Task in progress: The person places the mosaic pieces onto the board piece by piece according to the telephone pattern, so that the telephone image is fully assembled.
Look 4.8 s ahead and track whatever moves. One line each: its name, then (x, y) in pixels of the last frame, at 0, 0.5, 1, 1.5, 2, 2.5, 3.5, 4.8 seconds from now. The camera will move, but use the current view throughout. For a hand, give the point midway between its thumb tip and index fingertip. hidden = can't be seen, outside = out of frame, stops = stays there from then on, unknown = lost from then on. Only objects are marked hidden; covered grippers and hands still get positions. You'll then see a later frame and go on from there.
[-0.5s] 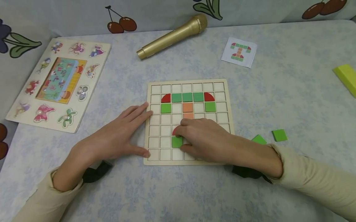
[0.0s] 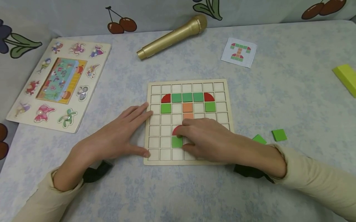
light green square mosaic tile: (259, 141) (259, 141) (259, 142) (259, 142) (256, 143) (251, 140) (189, 139) (189, 141)
right hand: (183, 143) (211, 142) (259, 144) (262, 146) (260, 147) (253, 145) (189, 140) (196, 142)

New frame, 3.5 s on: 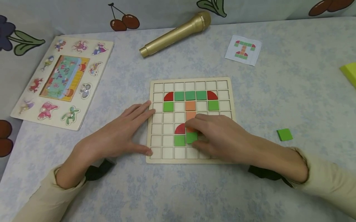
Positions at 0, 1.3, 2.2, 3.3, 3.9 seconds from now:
light green square mosaic tile: (285, 134) (285, 134) (285, 134) (277, 136) (225, 139)
right hand: (192, 139) (198, 142) (284, 134) (281, 139) (228, 143)

